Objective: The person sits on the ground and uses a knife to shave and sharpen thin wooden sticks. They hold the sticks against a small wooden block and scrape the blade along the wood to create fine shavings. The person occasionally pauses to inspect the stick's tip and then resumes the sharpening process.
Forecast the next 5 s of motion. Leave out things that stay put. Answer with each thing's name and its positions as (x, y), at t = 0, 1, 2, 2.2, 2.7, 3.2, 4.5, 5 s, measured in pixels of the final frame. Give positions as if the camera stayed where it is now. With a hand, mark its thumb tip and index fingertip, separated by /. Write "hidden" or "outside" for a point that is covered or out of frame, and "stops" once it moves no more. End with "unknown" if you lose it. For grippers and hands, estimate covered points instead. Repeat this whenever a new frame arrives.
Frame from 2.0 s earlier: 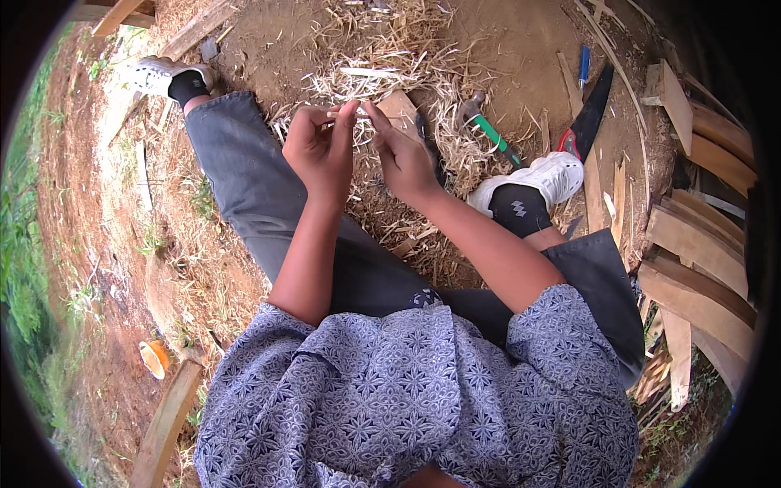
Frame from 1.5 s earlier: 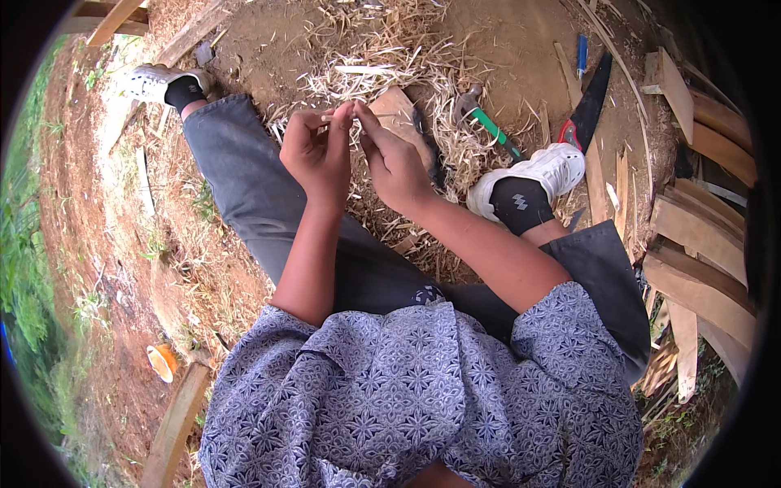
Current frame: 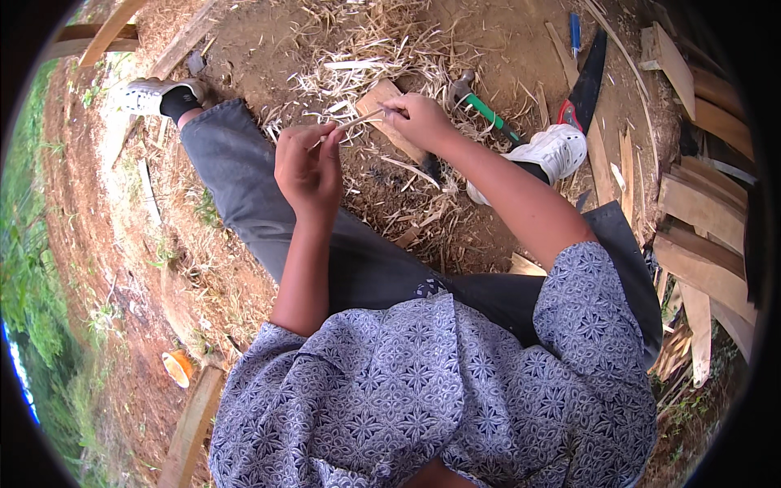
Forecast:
thin pale wooden stick: (351, 123) (331, 124) (358, 125) (362, 127) (356, 140) (351, 130) stops
small piece of sandpaper: (393, 111) (340, 122) (386, 107) (379, 110) (351, 132) (377, 106) (377, 107) (377, 126)
left hand: (336, 132)/(330, 128) (326, 131)/(320, 131) (341, 127)/(333, 132) (347, 139)/(340, 142) (347, 147)/(349, 160) (319, 140)/(329, 155) (329, 139)/(336, 150) (319, 137)/(334, 148)
right hand: (388, 114)/(383, 107) (360, 133)/(347, 120) (379, 110)/(376, 108) (378, 113)/(370, 103) (367, 131)/(350, 125) (384, 108)/(378, 108) (377, 111)/(370, 94) (376, 131)/(361, 110)

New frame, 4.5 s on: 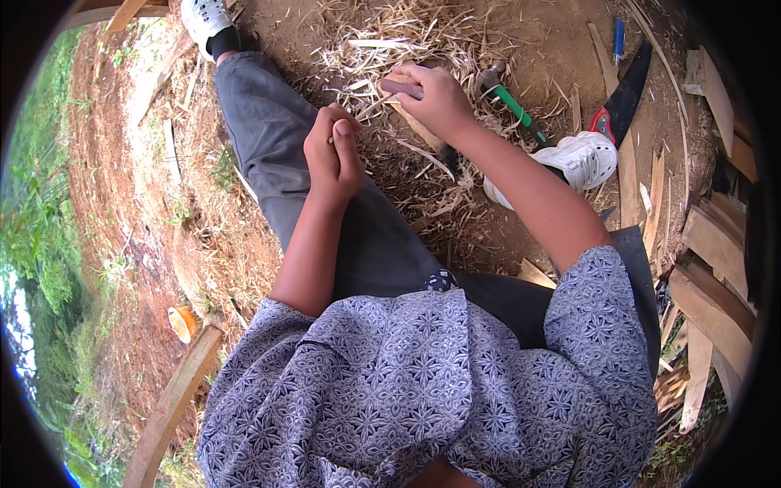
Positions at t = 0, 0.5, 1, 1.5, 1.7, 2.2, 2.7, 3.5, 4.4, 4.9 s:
thin pale wooden stick: (366, 111) (362, 111) (349, 114) (348, 123) (359, 114) (360, 105) (352, 118) (348, 116) (351, 109) (350, 105)
small piece of sandpaper: (402, 89) (399, 109) (358, 113) hidden hidden hidden hidden hidden hidden hidden
left hand: (340, 117)/(349, 129) (331, 115)/(348, 127) (324, 113)/(341, 126) (324, 121)/(337, 131) (324, 115)/(337, 121) (320, 111)/(331, 118) (331, 122)/(337, 128) (314, 117)/(331, 120) (315, 113)/(333, 124) (310, 106)/(336, 118)
right hand: (401, 93)/(395, 75) (397, 113)/(383, 91) (380, 128)/(357, 97) (373, 138)/(345, 104) (397, 123)/(373, 92) (413, 109)/(402, 87) (392, 121)/(371, 95) (384, 120)/(364, 97) (411, 108)/(402, 97) (414, 109)/(399, 86)

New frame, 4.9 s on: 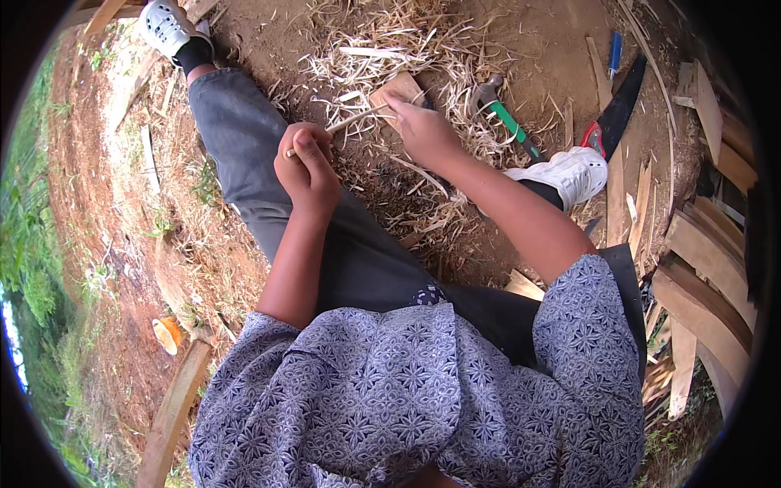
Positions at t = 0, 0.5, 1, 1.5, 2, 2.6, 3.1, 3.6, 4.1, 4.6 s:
thin pale wooden stick: (343, 124) (343, 125) (336, 123) (336, 123) (338, 122) (338, 125) (372, 91) (598, 100) (691, 268) hidden
small piece of sandpaper: hidden hidden (402, 112) (359, 124) (371, 117) (354, 121) (435, 95) (665, 168) (734, 255) hidden
left hand: (301, 127)/(327, 137) (303, 131)/(328, 145) (291, 123)/(319, 135) (290, 123)/(318, 135) (290, 125)/(319, 137) (297, 131)/(326, 138) (316, 139)/(349, 131) (478, 230)/(517, 168) (493, 367)/(557, 300) (542, 462)/(637, 454)
right hand: (405, 122)/(389, 97) (389, 123)/(369, 99) (396, 112)/(388, 91) (363, 130)/(356, 113) (367, 120)/(358, 106) (358, 129)/(345, 114) (439, 95)/(434, 89) (675, 186)/(709, 144) (746, 283)/(749, 237) unknown

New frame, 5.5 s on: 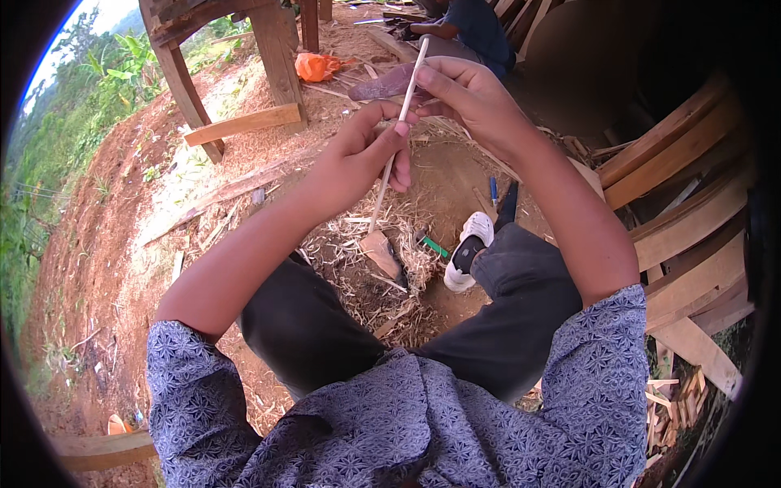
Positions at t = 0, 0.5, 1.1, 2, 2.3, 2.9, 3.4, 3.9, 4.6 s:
thin pale wooden stick: (399, 128) (386, 154) (372, 143) (397, 138) (413, 144) (432, 120) (433, 97) (426, 112) (444, 120)
small piece of sandpaper: (390, 84) (395, 108) (387, 103) (410, 100) (428, 103) (448, 71) (412, 101) (413, 100) hidden
left hand: (404, 123)/(416, 123) (397, 122)/(391, 109) (385, 115)/(381, 106) (394, 160)/(391, 172) (395, 169)/(389, 194) (413, 148)/(406, 176) (412, 144)/(403, 167) (411, 145)/(401, 166) (489, 286)/(509, 249)
right hand: (417, 74)/(398, 80) (416, 106)/(400, 109) (403, 111)/(390, 115) (417, 97)/(408, 104) (439, 101)/(431, 109) (459, 68)/(448, 82) (427, 101)/(425, 113) (418, 105)/(420, 119) (512, 45)/(504, 61)

